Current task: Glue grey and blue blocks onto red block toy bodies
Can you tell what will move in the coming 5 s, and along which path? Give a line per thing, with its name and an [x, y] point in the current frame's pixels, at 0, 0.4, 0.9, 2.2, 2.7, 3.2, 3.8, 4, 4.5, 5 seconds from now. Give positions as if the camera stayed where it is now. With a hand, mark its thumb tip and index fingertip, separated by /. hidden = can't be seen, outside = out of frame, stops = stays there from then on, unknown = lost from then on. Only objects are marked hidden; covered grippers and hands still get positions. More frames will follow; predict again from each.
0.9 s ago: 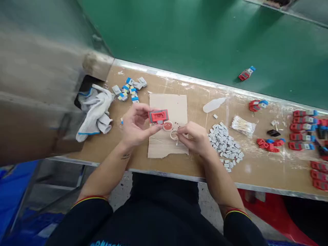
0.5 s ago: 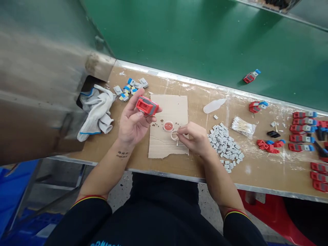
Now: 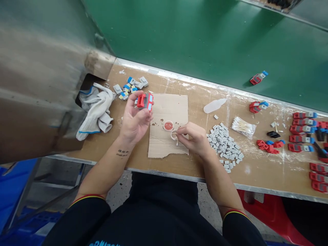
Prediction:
red toy body with grey trim: [145, 101] [145, 111] [164, 123] [177, 140] [175, 141] [172, 139] [163, 122] [162, 121] [170, 134] [170, 135]
thin wooden glue stick: [175, 132] [175, 132] [190, 134] [190, 142] [191, 140] [190, 139] [176, 133] [175, 133] [190, 134] [187, 135]
left hand: [147, 109]/[143, 95] [150, 116]/[142, 106] [170, 132]/[166, 116] [179, 151]/[180, 136] [180, 152]/[180, 138] [180, 148]/[177, 136] [168, 130]/[160, 119] [167, 129]/[158, 119] [176, 140]/[172, 133] [177, 141]/[173, 134]
right hand: [177, 132]/[176, 137] [177, 132]/[176, 136] [197, 133]/[201, 137] [197, 141]/[202, 144] [199, 140]/[203, 144] [198, 140]/[203, 144] [178, 133]/[178, 139] [177, 135]/[178, 141] [201, 136]/[205, 140] [193, 136]/[197, 141]

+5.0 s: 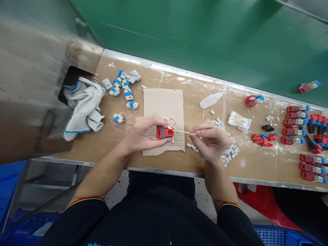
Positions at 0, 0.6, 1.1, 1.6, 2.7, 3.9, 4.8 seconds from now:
red toy body with grey trim: [165, 132] [164, 130] [166, 130] [166, 131] [158, 116] [169, 133] [167, 128]
thin wooden glue stick: [182, 132] [181, 133] [179, 136] [188, 133] [183, 128] [184, 130] [195, 129]
left hand: [172, 138]/[168, 131] [172, 137]/[167, 129] [172, 138]/[169, 131] [171, 139]/[167, 129] [164, 132]/[151, 114] [174, 149]/[167, 132] [172, 144]/[164, 129]
right hand: [189, 132]/[193, 137] [188, 133]/[191, 139] [185, 137]/[190, 142] [201, 133]/[206, 137] [190, 127]/[193, 131] [192, 131]/[197, 133] [206, 130]/[213, 132]

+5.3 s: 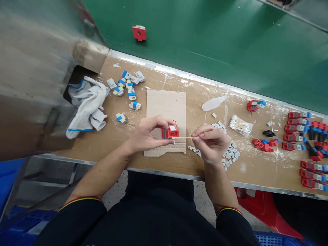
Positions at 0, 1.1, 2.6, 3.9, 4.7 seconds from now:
red toy body with grey trim: [170, 132] [169, 131] [148, 108] [164, 132] [164, 133]
thin wooden glue stick: [182, 137] [188, 135] [170, 135] [172, 137] [172, 140]
left hand: [176, 144]/[168, 132] [173, 142]/[167, 131] [142, 99]/[150, 96] [172, 132]/[172, 130] [171, 132]/[172, 130]
right hand: [192, 137]/[197, 141] [203, 135]/[206, 138] [171, 136]/[170, 136] [179, 134]/[172, 136] [177, 137]/[172, 142]

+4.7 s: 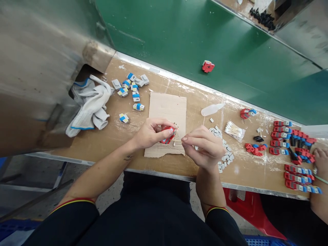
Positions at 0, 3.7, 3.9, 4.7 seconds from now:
red toy body with grey trim: [168, 134] [19, 245] [19, 245] hidden
left hand: [175, 134]/[176, 132] outside/[31, 229] outside/[27, 230] unknown
right hand: [183, 138]/[179, 142] outside outside [116, 221]/[116, 225]

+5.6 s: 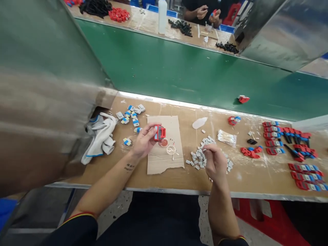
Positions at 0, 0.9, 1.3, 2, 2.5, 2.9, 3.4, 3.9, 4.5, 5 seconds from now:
red toy body with grey trim: [159, 133] [161, 142] [166, 146] [168, 147] [170, 149] [169, 149] [169, 149] [168, 152] stops
small flat grey block: [204, 148] [176, 144] [179, 146] [181, 148] [173, 152] [172, 151] [172, 150] [171, 154] stops
left hand: [156, 129]/[159, 124] [158, 145]/[162, 133] [164, 150]/[170, 139] [168, 149]/[170, 139] [169, 151]/[173, 141] [170, 153]/[173, 142] [172, 154]/[174, 143] [172, 158]/[175, 148] [171, 156]/[173, 149] [171, 159]/[173, 149]
right hand: [205, 149]/[200, 149] [177, 144]/[175, 144] [177, 149]/[178, 145] [182, 148]/[177, 150] [174, 154]/[172, 154] [171, 152]/[172, 156] [171, 154]/[171, 157] [171, 159]/[168, 161] [170, 158]/[166, 157] [170, 158]/[168, 150]

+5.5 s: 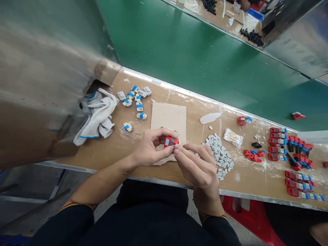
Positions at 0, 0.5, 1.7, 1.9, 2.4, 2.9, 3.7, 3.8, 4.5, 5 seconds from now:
red toy body with grey trim: [172, 142] [174, 143] [176, 151] [175, 151] [175, 154] [144, 138] [109, 161] [114, 164] [162, 184] [162, 186]
grey block with blue and yellow band: [141, 116] [141, 116] [141, 116] [141, 116] [141, 116] [141, 116] [144, 117] [159, 131] [195, 197] [195, 194]
left hand: [178, 149]/[178, 140] [175, 153]/[170, 143] [171, 157]/[165, 141] [169, 155]/[164, 142] [171, 160]/[163, 149] [135, 142]/[116, 129] [102, 145]/[111, 153] [106, 148]/[116, 154] [163, 163]/[169, 177] [162, 162]/[169, 177]
right hand: [178, 156]/[172, 152] [175, 149]/[179, 141] [176, 156]/[193, 143] [175, 155]/[190, 140] [175, 157]/[188, 149] [190, 156]/[212, 141] [147, 122]/[146, 117] [148, 135]/[147, 125] [190, 200]/[198, 191] [193, 200]/[199, 195]

